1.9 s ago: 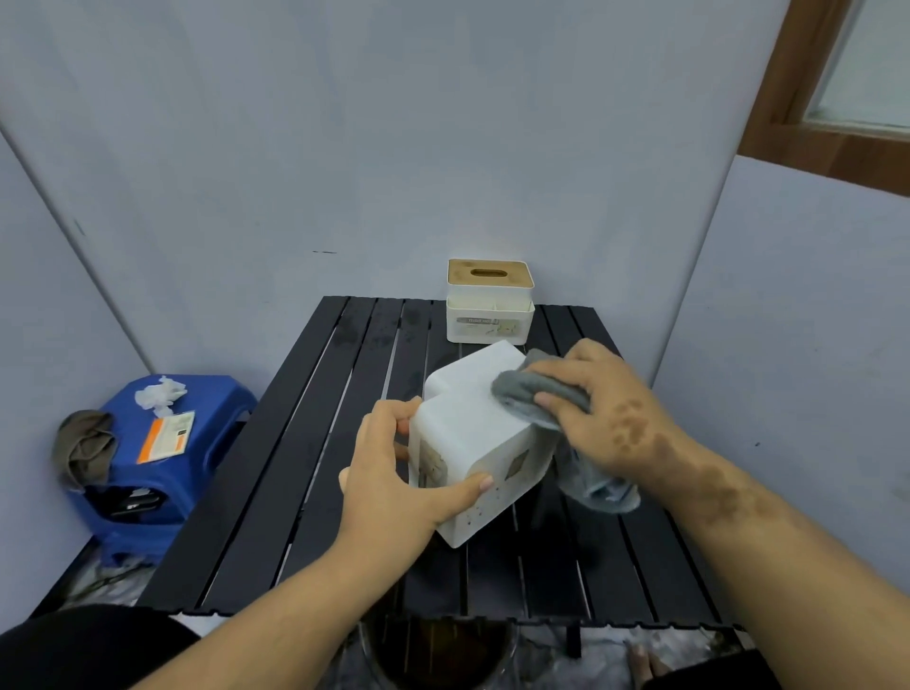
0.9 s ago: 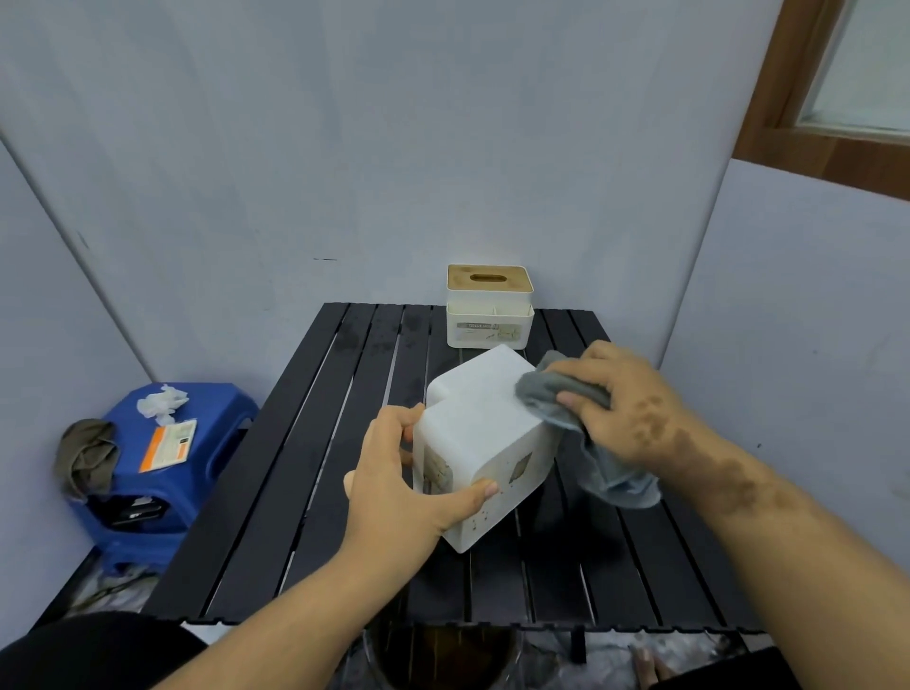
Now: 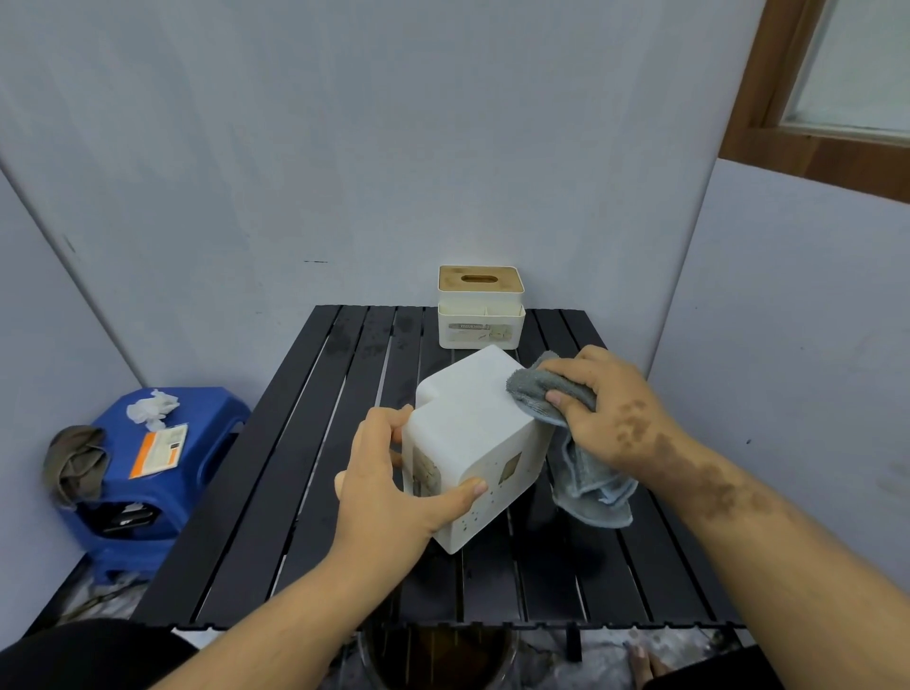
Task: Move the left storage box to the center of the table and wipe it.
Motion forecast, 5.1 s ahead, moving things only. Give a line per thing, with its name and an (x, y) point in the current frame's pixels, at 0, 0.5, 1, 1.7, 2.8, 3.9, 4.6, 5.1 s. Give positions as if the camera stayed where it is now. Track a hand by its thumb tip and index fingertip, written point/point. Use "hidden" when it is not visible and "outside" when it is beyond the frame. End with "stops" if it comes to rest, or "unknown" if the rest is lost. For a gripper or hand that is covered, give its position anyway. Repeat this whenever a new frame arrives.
white plastic storage box: (475, 447) (473, 447) (481, 444) (482, 449) (431, 443) (445, 446) (456, 443) (456, 444)
grey cleaning cloth: (572, 438) (573, 442) (623, 455) (632, 462) (556, 455) (446, 415) (502, 394) (473, 394)
left hand: (490, 488)/(429, 423) (484, 487)/(424, 421) (480, 454)/(390, 358) (534, 424)/(501, 371) (398, 507)/(367, 390) (474, 509)/(400, 417) (483, 513)/(405, 417) (482, 514)/(405, 421)
right hand: (549, 392)/(529, 371) (554, 408)/(526, 391) (584, 405)/(565, 386) (583, 411)/(565, 393) (534, 424)/(510, 395) (418, 406)/(406, 388) (461, 361)/(458, 346) (446, 383)/(440, 365)

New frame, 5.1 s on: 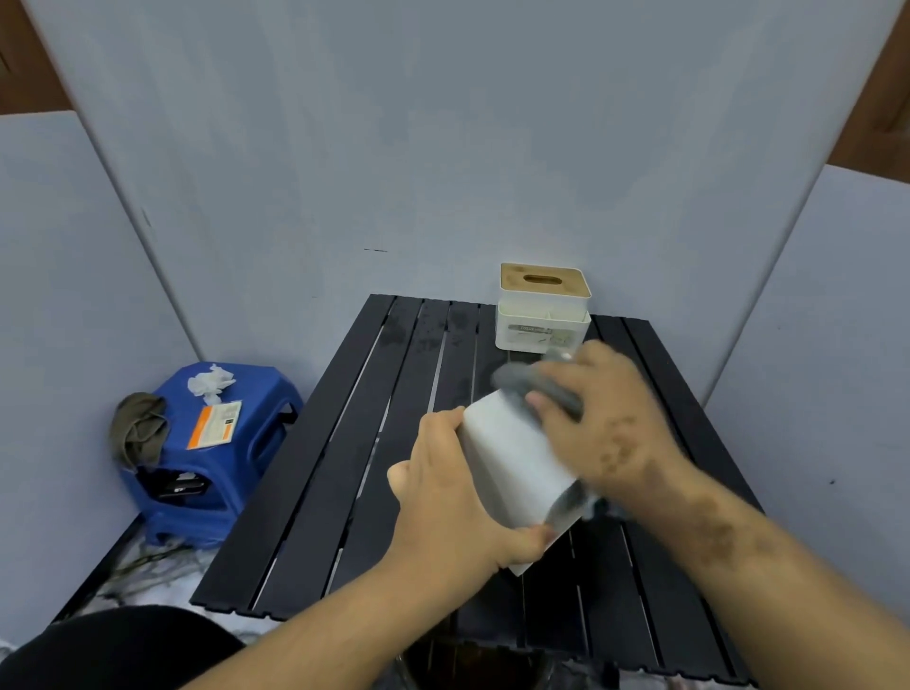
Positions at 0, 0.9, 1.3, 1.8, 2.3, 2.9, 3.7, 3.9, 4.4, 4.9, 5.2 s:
grey cleaning cloth: (555, 407) (538, 427) (572, 401) (560, 409) (571, 408) (543, 431) (661, 437) (640, 453) (545, 453) (597, 438) (593, 408)
right hand: (527, 393)/(519, 372) (516, 415)/(499, 390) (548, 387)/(542, 366) (540, 393)/(530, 372) (552, 391)/(544, 368) (524, 419)/(508, 391) (629, 424)/(614, 395) (608, 445)/(588, 412) (519, 432)/(501, 409) (547, 375)/(535, 359) (567, 380)/(559, 362)

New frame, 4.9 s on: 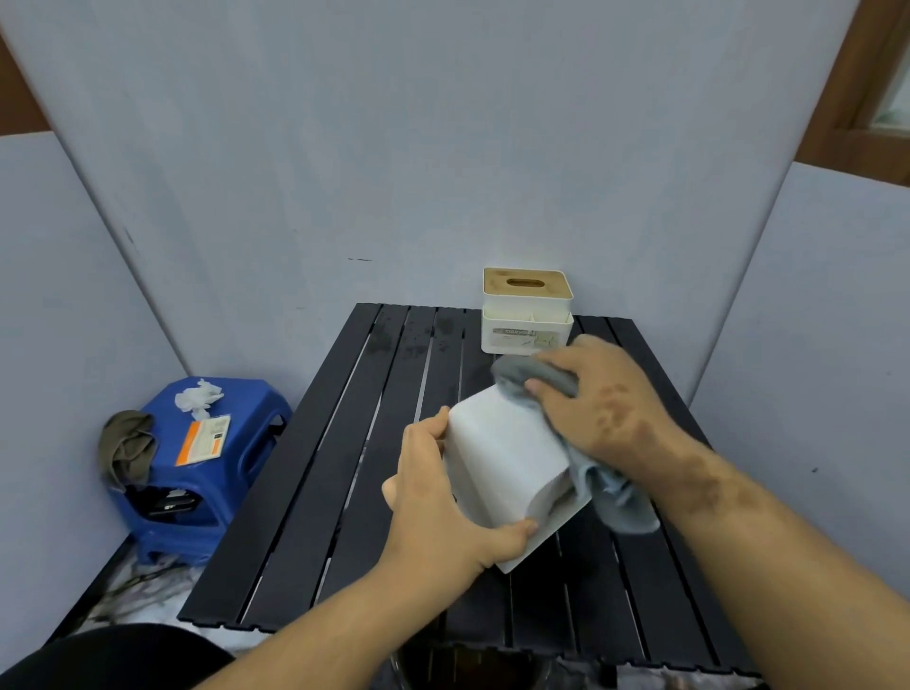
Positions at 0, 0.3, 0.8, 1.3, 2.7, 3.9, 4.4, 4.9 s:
white plastic storage box: (519, 464) (523, 462) (526, 460) (526, 455) (547, 460) (495, 455) (509, 465) (515, 468)
grey cleaning cloth: (576, 437) (571, 407) (608, 428) (549, 478) (686, 487) (635, 517) (558, 482) (597, 467)
left hand: (539, 531)/(461, 421) (537, 531)/(461, 422) (539, 529)/(461, 422) (543, 532)/(464, 417) (605, 452)/(555, 387) (445, 526)/(421, 399) (504, 532)/(452, 421) (524, 538)/(457, 431)
right hand: (525, 377)/(513, 361) (545, 381)/(538, 364) (578, 371)/(567, 356) (549, 472)/(523, 438) (650, 443)/(644, 407) (602, 453)/(593, 438) (518, 451)/(503, 423) (547, 405)/(539, 379)

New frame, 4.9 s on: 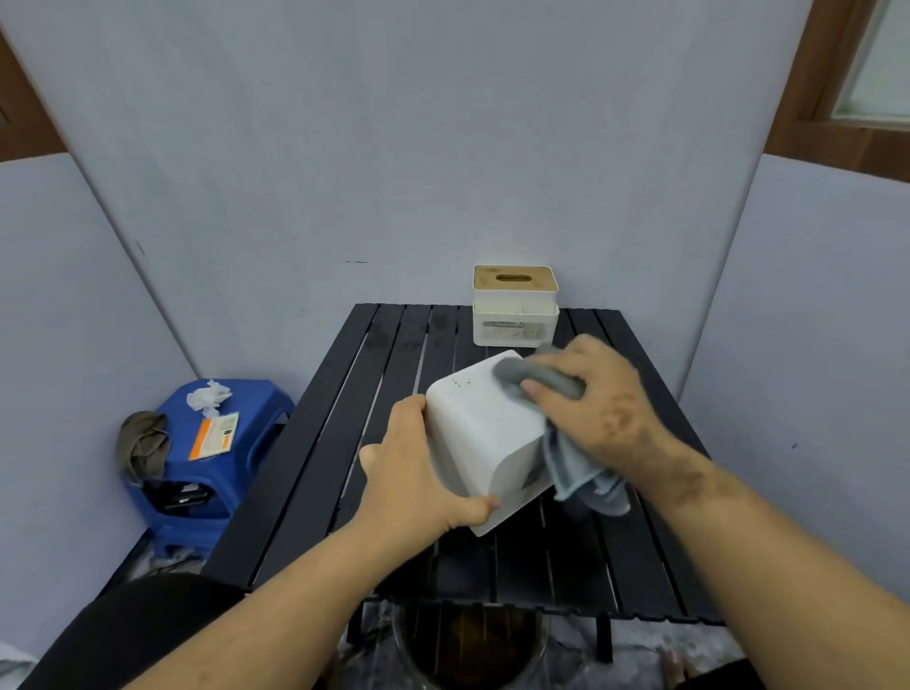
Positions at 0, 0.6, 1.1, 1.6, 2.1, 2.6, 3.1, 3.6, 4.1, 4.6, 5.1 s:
grey cleaning cloth: (566, 435) (575, 416) (551, 412) (541, 413) (511, 418) (483, 422) (482, 431) (515, 412) (529, 432) (508, 440) (519, 448)
left hand: (502, 501)/(441, 409) (514, 510)/(443, 421) (518, 507)/(443, 428) (519, 512)/(444, 435) (519, 510)/(445, 436) (525, 510)/(454, 430) (518, 512)/(468, 440) (529, 517)/(449, 423) (525, 510)/(449, 425) (516, 507)/(450, 433) (522, 502)/(453, 433)
right hand: (520, 381)/(513, 359) (534, 361)/(527, 342) (508, 373)/(503, 353) (500, 374)/(494, 358) (478, 389)/(471, 373) (455, 399)/(448, 387) (456, 404)/(440, 387) (489, 385)/(475, 366) (500, 394)/(483, 377) (490, 424)/(471, 401) (505, 423)/(485, 399)

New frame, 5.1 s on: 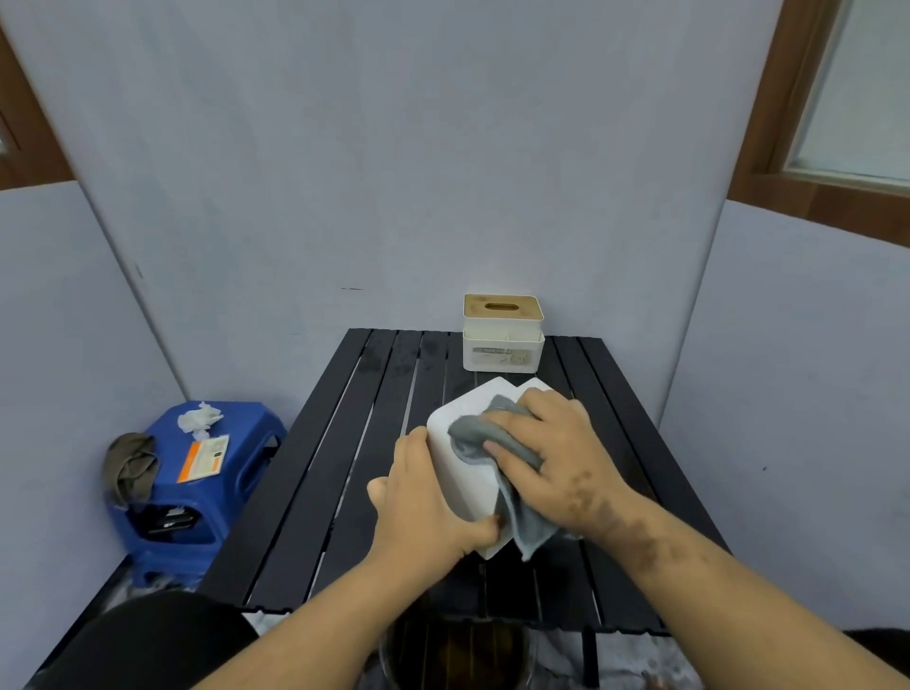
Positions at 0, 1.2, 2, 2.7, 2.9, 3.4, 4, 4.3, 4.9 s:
white plastic storage box: (493, 464) (507, 460) (500, 455) (490, 453) (491, 453) (476, 437) (467, 434) (471, 436) (460, 436)
grey cleaning cloth: (508, 465) (582, 443) (599, 447) (588, 449) (587, 449) (605, 437) (468, 459) (484, 455) (504, 444)
left hand: (510, 517)/(445, 452) (511, 528)/(454, 433) (492, 488)/(436, 418) (481, 461)/(415, 382) (488, 459)/(422, 386) (446, 416)/(402, 393) (435, 418)/(401, 415) (442, 420)/(404, 412) (436, 425)/(399, 414)
right hand: (495, 442)/(476, 420) (549, 409)/(535, 390) (574, 393)/(564, 375) (566, 394)/(562, 374) (565, 396)/(560, 373) (589, 376)/(587, 365) (466, 481)/(457, 430) (476, 474)/(480, 425) (488, 433)/(490, 392)

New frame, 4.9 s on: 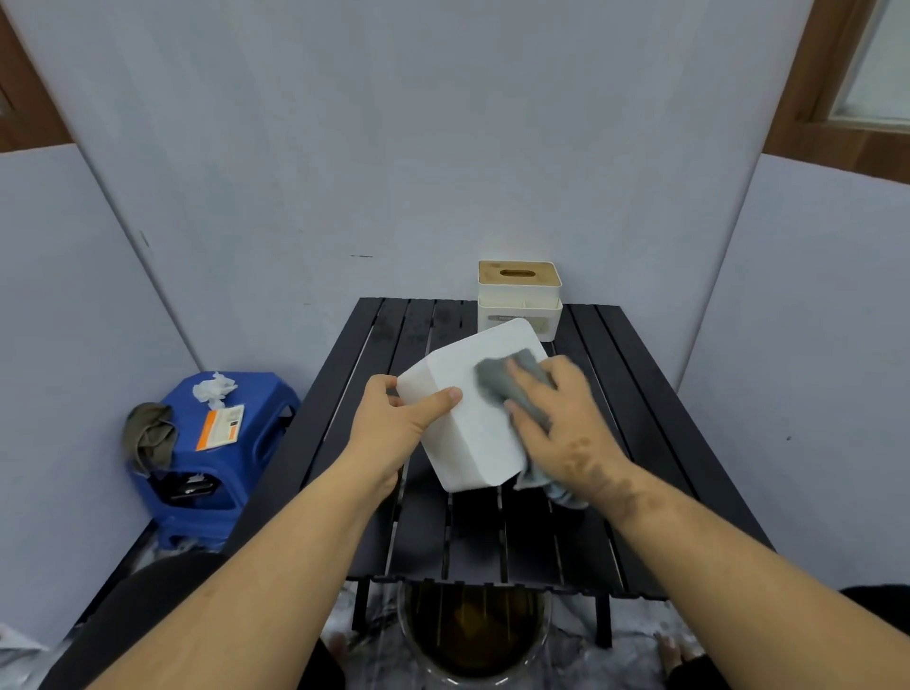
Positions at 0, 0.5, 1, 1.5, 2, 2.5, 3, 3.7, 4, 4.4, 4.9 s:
white plastic storage box: (481, 404) (483, 408) (484, 411) (488, 412) (498, 421) (499, 420) (509, 425) (519, 431) (520, 427) (516, 429) (498, 413)
grey cleaning cloth: (526, 413) (544, 385) (534, 364) (552, 358) (533, 349) (543, 351) (610, 410) (544, 397) (605, 413) (602, 428) (591, 440)
left hand: (456, 393)/(417, 383) (462, 395)/(417, 380) (470, 401)/(425, 383) (473, 404)/(425, 383) (491, 416)/(438, 381) (498, 415)/(439, 382) (498, 433)/(441, 378) (510, 475)/(461, 376) (503, 472)/(454, 369) (495, 442)/(454, 358) (449, 462)/(436, 355)
right hand: (511, 401)/(511, 359) (544, 372)/(534, 330) (539, 372)/(528, 326) (556, 371)/(556, 320) (557, 378)/(526, 321) (564, 372)/(539, 316) (599, 368)/(574, 335) (512, 408)/(476, 387) (576, 362)/(557, 342) (568, 371)/(549, 350) (572, 384)/(553, 374)

